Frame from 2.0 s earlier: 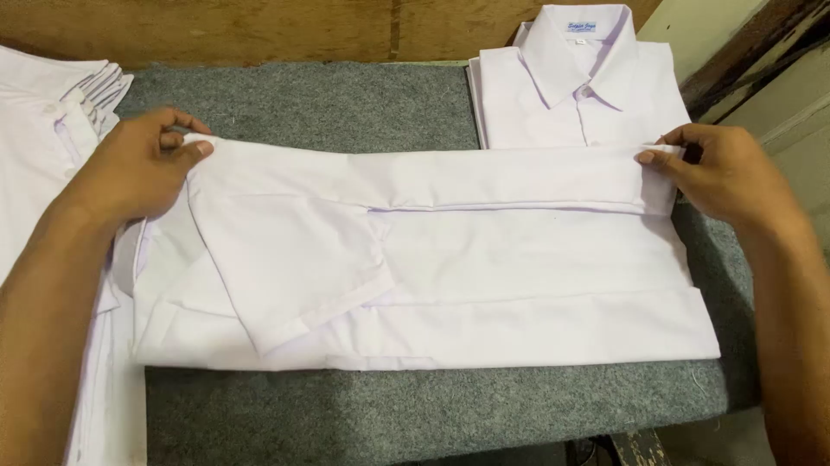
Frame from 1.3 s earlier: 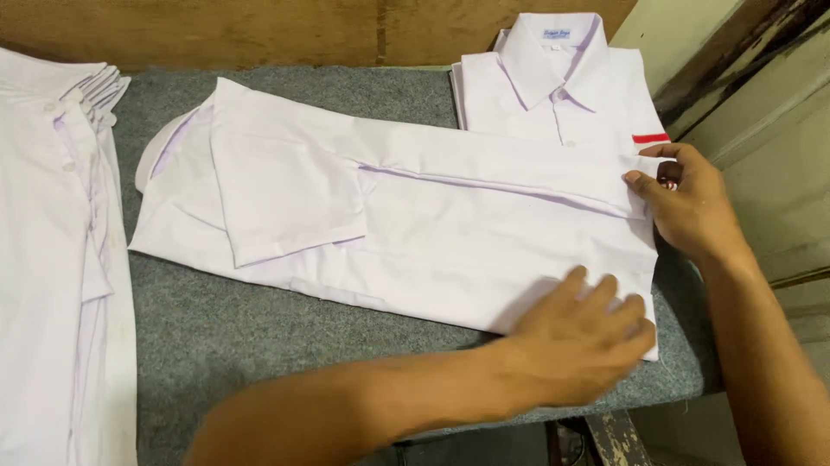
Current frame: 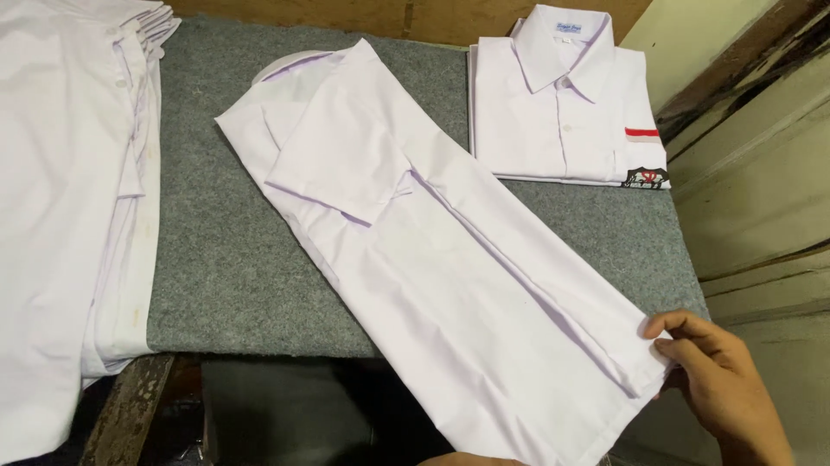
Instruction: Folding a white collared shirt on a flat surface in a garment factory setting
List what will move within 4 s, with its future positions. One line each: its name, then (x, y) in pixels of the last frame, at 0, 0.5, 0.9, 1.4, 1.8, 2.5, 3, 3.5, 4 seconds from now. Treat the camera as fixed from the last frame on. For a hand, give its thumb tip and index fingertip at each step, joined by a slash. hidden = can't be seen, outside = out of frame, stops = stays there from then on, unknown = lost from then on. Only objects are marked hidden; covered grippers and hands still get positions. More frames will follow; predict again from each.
white short-sleeved collared shirt: (438, 252) (437, 254) (434, 249) (409, 236) (397, 226) (388, 220) (386, 239) (374, 237) (373, 235)
right hand: (661, 343)/(649, 339) (660, 341)/(647, 332) (669, 352)/(655, 328) (617, 260)/(606, 253) (566, 239)/(560, 233) (546, 238)/(561, 250) (534, 294)/(544, 292) (469, 313)/(483, 252) (447, 284)/(450, 226)

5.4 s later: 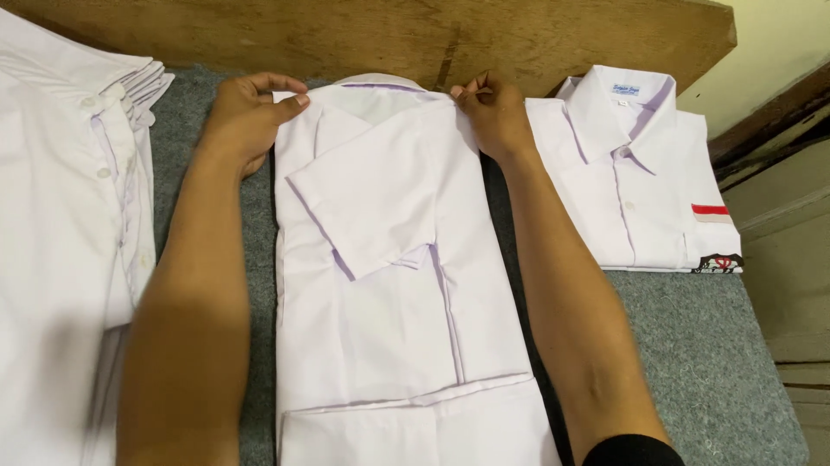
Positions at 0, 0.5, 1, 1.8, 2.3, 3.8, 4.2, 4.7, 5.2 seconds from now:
white short-sleeved collared shirt: (396, 285) (401, 285) (401, 283) (400, 297) (405, 309) (408, 335) stops
left hand: (309, 101)/(305, 91) (334, 117)/(299, 69) (432, 123)/(432, 61) (317, 420)/(292, 431) outside/(273, 426) outside/(359, 444) outside/(360, 446) (368, 450)/(368, 359) (286, 193)/(279, 156)
right hand: (456, 87)/(469, 97) (467, 80)/(472, 91) (485, 57)/(476, 47) (505, 413)/(507, 392) outside outside/(468, 426) outside/(447, 441) outside/(444, 444) (411, 283)/(415, 262)

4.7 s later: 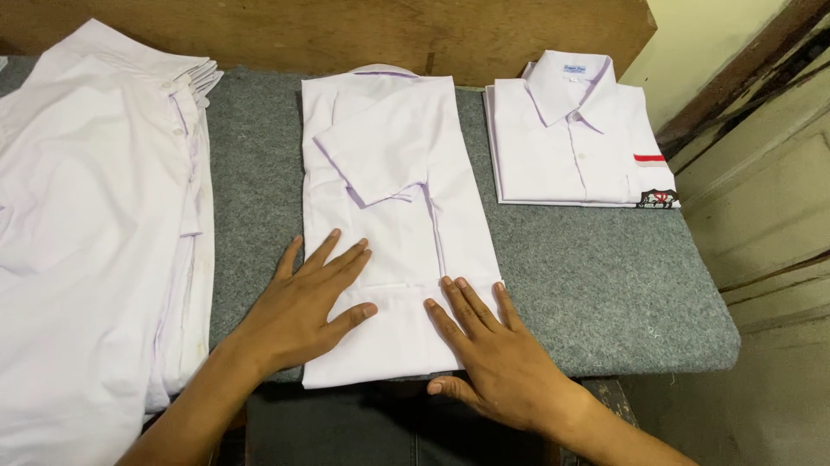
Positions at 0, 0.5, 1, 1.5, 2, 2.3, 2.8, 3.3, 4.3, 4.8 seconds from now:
left hand: (371, 311)/(370, 252) (307, 142)/(302, 116) (313, 98)/(311, 118) (310, 89)/(305, 110) (306, 127)/(277, 115) (318, 161)/(304, 159) (321, 164)/(304, 185) (343, 183)/(310, 142) (375, 142)/(367, 117) (360, 132)/(338, 127)
right hand: (425, 389)/(427, 303) (404, 209)/(405, 188) (420, 194)/(425, 200) (420, 189)/(433, 197) (382, 102)/(377, 109) (307, 84)/(309, 83) (308, 66)/(307, 75) (309, 82)/(310, 83) (402, 129)/(410, 108) (418, 88)/(417, 79)

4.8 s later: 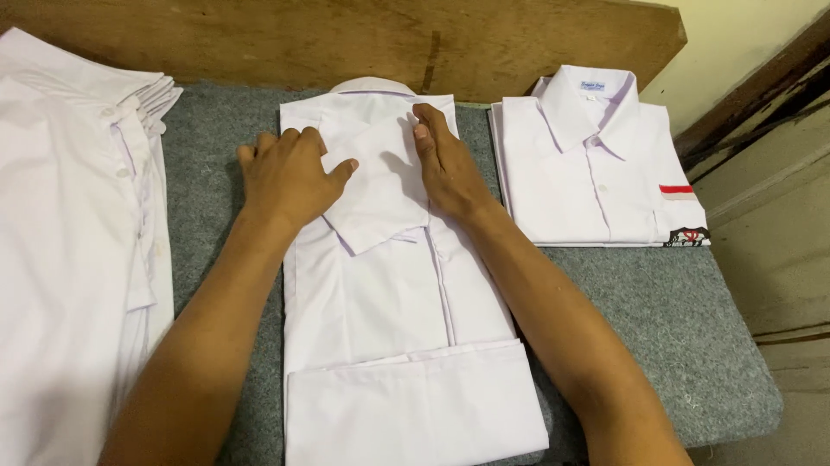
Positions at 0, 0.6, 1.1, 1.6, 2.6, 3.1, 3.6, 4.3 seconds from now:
white short-sleeved collared shirt: (396, 285) (396, 285) (396, 285) (394, 275) (395, 275) (393, 273) (396, 266) (393, 266)
left hand: (349, 165)/(322, 157) (394, 192)/(371, 144) (389, 196)/(369, 151) (290, 98)/(294, 85) (287, 96)/(289, 91) (352, 78)/(352, 69) (452, 92)/(460, 98) (454, 83)/(470, 69)
right hand: (419, 119)/(415, 103) (416, 128)/(406, 117) (390, 166)/(401, 137) (442, 101)/(439, 90) (451, 96)/(447, 95) (447, 94)/(441, 96) (457, 106)/(464, 82) (457, 88)/(456, 94)

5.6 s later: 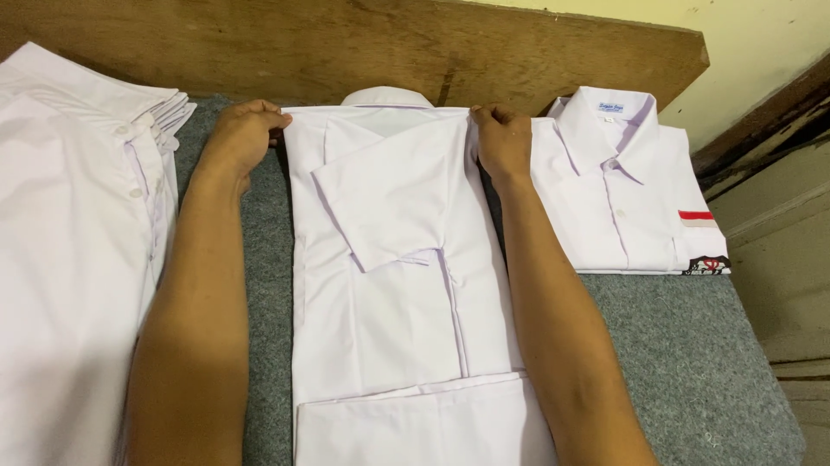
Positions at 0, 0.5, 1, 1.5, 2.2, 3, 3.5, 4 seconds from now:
left hand: (288, 118)/(289, 120) (311, 117)/(309, 110) (308, 107)/(305, 110) (303, 115)/(301, 101) (424, 99)/(432, 90) (458, 118)/(477, 125) (478, 121)/(489, 102) (389, 170)/(361, 116)
right hand: (477, 112)/(473, 119) (465, 106)/(463, 105) (465, 99)/(474, 116) (472, 105)/(470, 107) (473, 127)/(484, 128) (470, 181)/(488, 184) (488, 261)/(498, 250) (471, 203)/(482, 175)

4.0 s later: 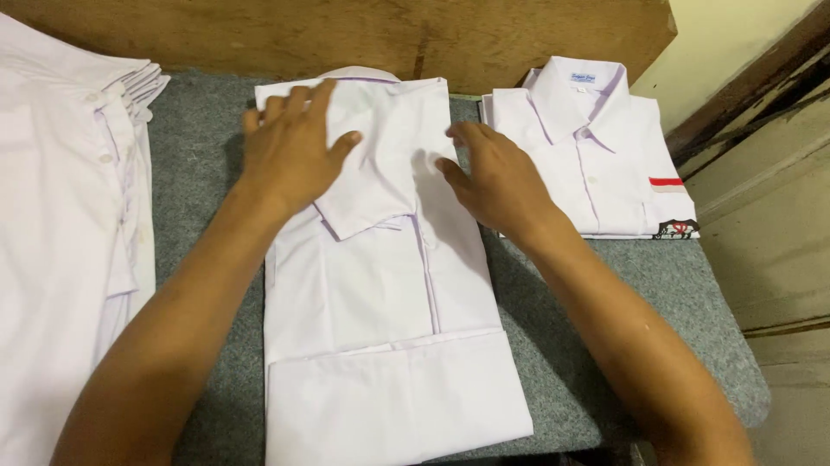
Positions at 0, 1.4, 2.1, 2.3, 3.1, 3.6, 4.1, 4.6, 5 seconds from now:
left hand: (360, 133)/(331, 81) (358, 227)/(354, 218) (310, 141)/(285, 99) (272, 119)/(267, 132) (276, 179)/(258, 141) (280, 203)/(249, 132) (286, 210)/(252, 133) (266, 142)/(233, 114) (281, 68)/(262, 66)
right hand: (440, 163)/(451, 136) (400, 223)/(407, 221) (394, 230)/(384, 199) (373, 247)/(357, 213) (262, 96)/(266, 87) (253, 77)/(268, 77) (236, 75)/(268, 85) (337, 16)/(345, 17) (439, 76)/(454, 75)

